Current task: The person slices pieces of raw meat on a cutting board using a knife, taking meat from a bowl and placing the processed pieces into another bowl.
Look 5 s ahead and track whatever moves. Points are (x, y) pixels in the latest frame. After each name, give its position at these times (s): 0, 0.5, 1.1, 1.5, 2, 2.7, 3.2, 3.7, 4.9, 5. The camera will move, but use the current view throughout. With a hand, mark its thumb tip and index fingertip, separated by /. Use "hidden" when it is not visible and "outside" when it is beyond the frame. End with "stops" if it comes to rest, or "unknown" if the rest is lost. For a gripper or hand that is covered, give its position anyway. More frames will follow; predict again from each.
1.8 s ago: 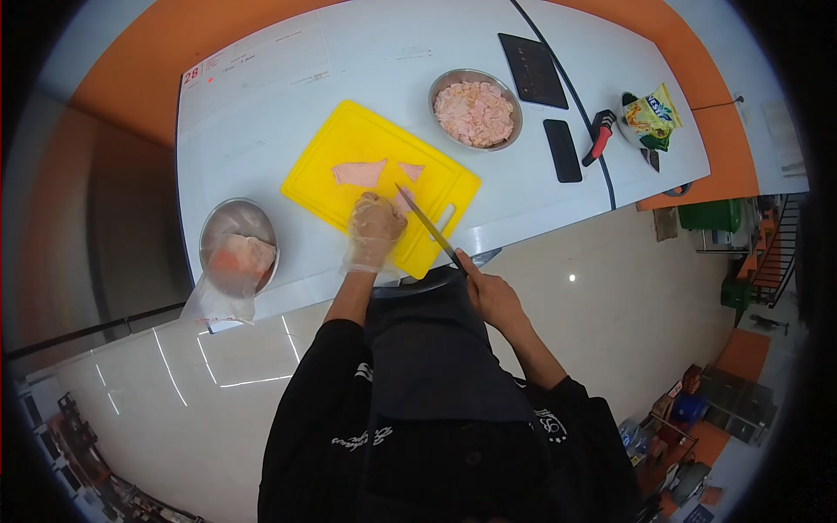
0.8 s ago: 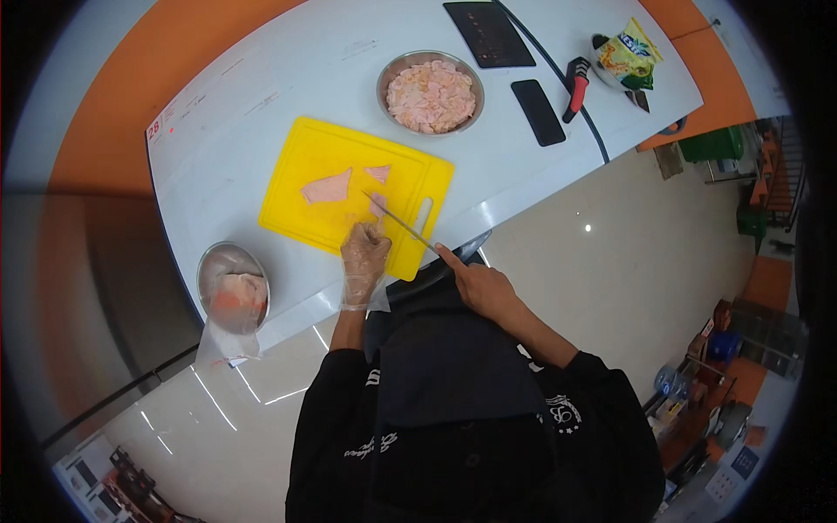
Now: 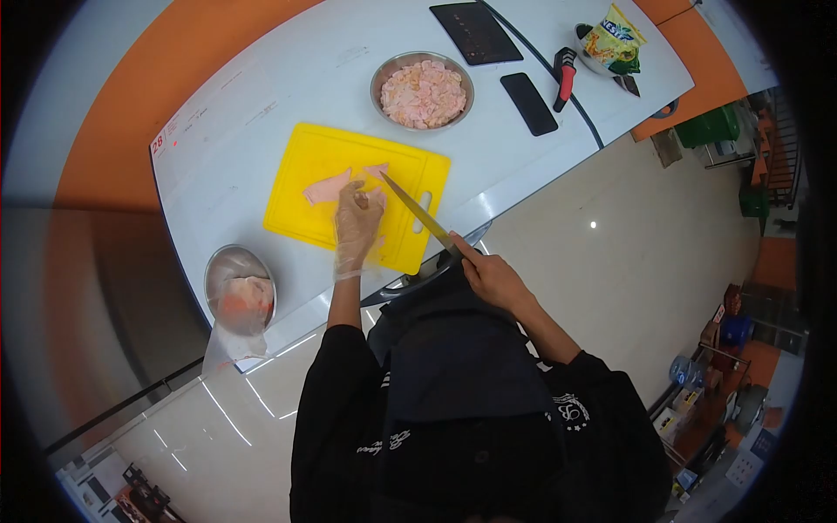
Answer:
large knife with yellow handle: (437, 231) (447, 202) (447, 214) (451, 216) (475, 196) (452, 194) (451, 183) (400, 189) (405, 220) (408, 222)
strip of raw chicken skin: (326, 190) (326, 190) (326, 190) (326, 190) (326, 190) (333, 188) (344, 159) (346, 184) (341, 186) (339, 190)
small piece of raw chicken skin: (375, 196) (373, 204) (371, 213) (368, 231) (391, 131) hidden hidden hidden hidden hidden
left hand: (381, 198)/(363, 187) (379, 190)/(378, 168) (382, 237)/(361, 220) (374, 223)/(362, 220) (402, 123)/(390, 118) (316, 188)/(309, 200) (333, 159)/(332, 159) (329, 198)/(316, 202) (330, 193)/(326, 191) (321, 209)/(315, 205)
right hand: (466, 265)/(454, 232) (475, 227)/(460, 196) (479, 222)/(452, 203) (487, 218)/(455, 204) (500, 207)/(479, 184) (486, 208)/(463, 185) (478, 201)/(458, 175) (432, 211)/(411, 183) (439, 257)/(424, 224) (441, 259)/(428, 227)

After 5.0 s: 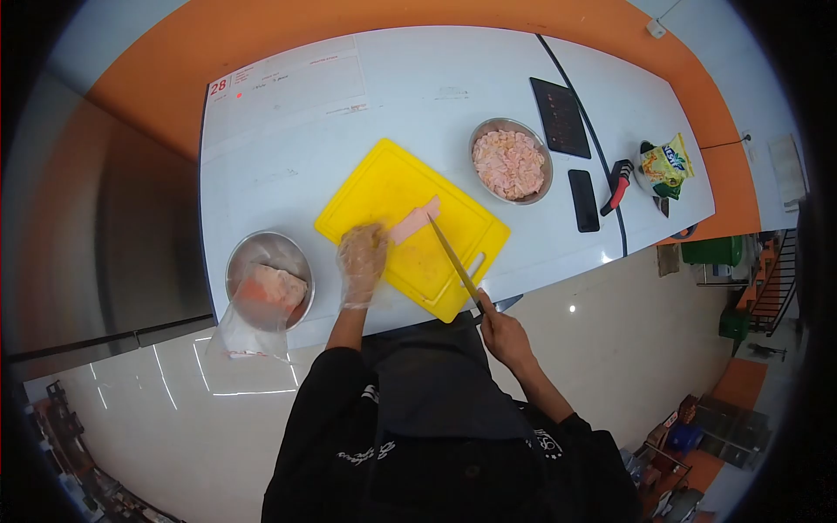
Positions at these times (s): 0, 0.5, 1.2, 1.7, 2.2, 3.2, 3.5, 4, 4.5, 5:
large knife with yellow handle: (463, 276) (405, 220) (481, 268) (453, 290) (492, 272) (429, 262) (395, 282) (324, 298) stops
strip of raw chicken skin: (412, 224) (414, 222) (421, 218) (402, 237) (449, 187) hidden hidden hidden hidden hidden
left hand: (385, 233)/(380, 227) (390, 229)/(379, 227) (407, 245)/(401, 235) (413, 239)/(393, 221) (460, 187)/(455, 180) (271, 301)/(269, 307) (279, 290)/(276, 292) (272, 282)/(273, 280) (269, 284)/(269, 277) (273, 282)/(274, 271)
right hand: (481, 318)/(480, 286) (418, 256)/(413, 221) (489, 291)/(489, 262) (473, 311)/(466, 283) (505, 299)/(505, 270) (450, 286)/(442, 256) (418, 304)/(406, 274) (359, 314)/(335, 288) stops

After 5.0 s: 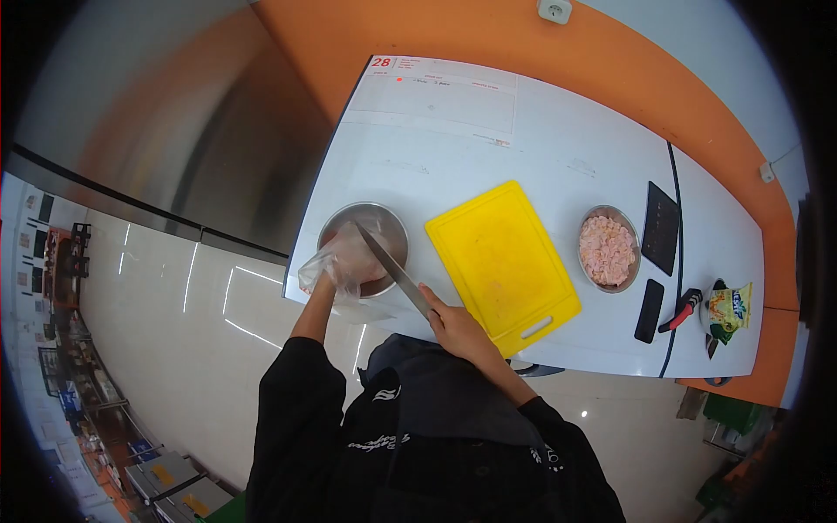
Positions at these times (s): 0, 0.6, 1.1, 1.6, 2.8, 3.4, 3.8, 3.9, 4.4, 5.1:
large knife with yellow handle: (411, 290) (412, 287) (412, 287) (413, 285) (392, 275) (541, 323) (563, 332) (565, 335) (553, 337) (547, 321)
large sheet of raw chicken skin: hidden hidden hidden hidden (338, 220) (503, 217) (542, 224) (536, 240) (518, 276) (512, 271)
left hand: (365, 253)/(371, 245) (366, 256)/(371, 246) (358, 264)/(363, 255) (339, 258)/(337, 254) (335, 198)/(339, 210) (506, 190)/(508, 195) (549, 228)/(549, 225) (546, 266)/(546, 255) (520, 265)/(504, 257) (492, 247)/(488, 240)
right hand: (431, 316)/(424, 283) (431, 314)/(426, 280) (431, 313)/(426, 280) (431, 313)/(427, 277) (421, 300)/(400, 267) (539, 357)/(549, 327) (559, 363)/(571, 334) (563, 363)/(575, 335) (554, 362)/(564, 333) (552, 354)/(559, 328)

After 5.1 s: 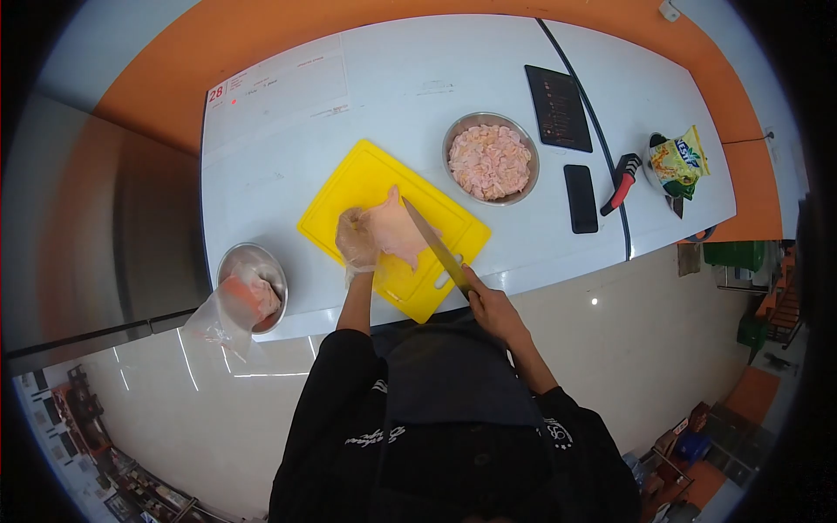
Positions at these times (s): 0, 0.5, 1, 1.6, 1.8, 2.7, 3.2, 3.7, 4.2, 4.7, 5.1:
large knife with yellow handle: (450, 264) (443, 259) (431, 248) (434, 247) (434, 247) (448, 251) (441, 256) (425, 240) (420, 239) (368, 217) (374, 223)
left hand: (364, 215)/(357, 211) (371, 236)/(365, 227) (399, 248)/(399, 241) (405, 255)/(408, 245) (404, 269)/(407, 260) (388, 207)/(380, 199) (356, 195)/(349, 184) (372, 215)/(363, 215) (348, 208)/(342, 205) (350, 216)/(344, 215) (348, 216)/(343, 216)
right hand: (471, 294)/(467, 265) (468, 291)/(461, 261) (455, 270)/(444, 243) (459, 268)/(447, 241) (460, 269)/(449, 242) (467, 279)/(462, 258) (462, 285)/(458, 263) (448, 267)/(443, 246) (443, 270)/(441, 246) (388, 239)/(395, 234) (393, 249)/(399, 244)

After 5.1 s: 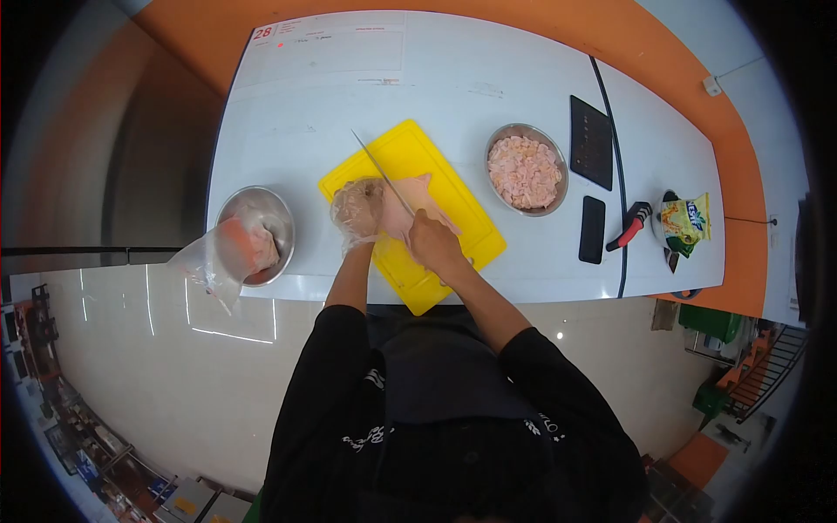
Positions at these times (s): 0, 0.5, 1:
large knife with yellow handle: (402, 200) (459, 287) (469, 275)
left hand: (377, 186)/(370, 185) (377, 183)/(368, 185) (404, 227)/(389, 229)
right hand: (415, 231)/(421, 227) (480, 324)/(487, 324) (484, 309)/(491, 310)

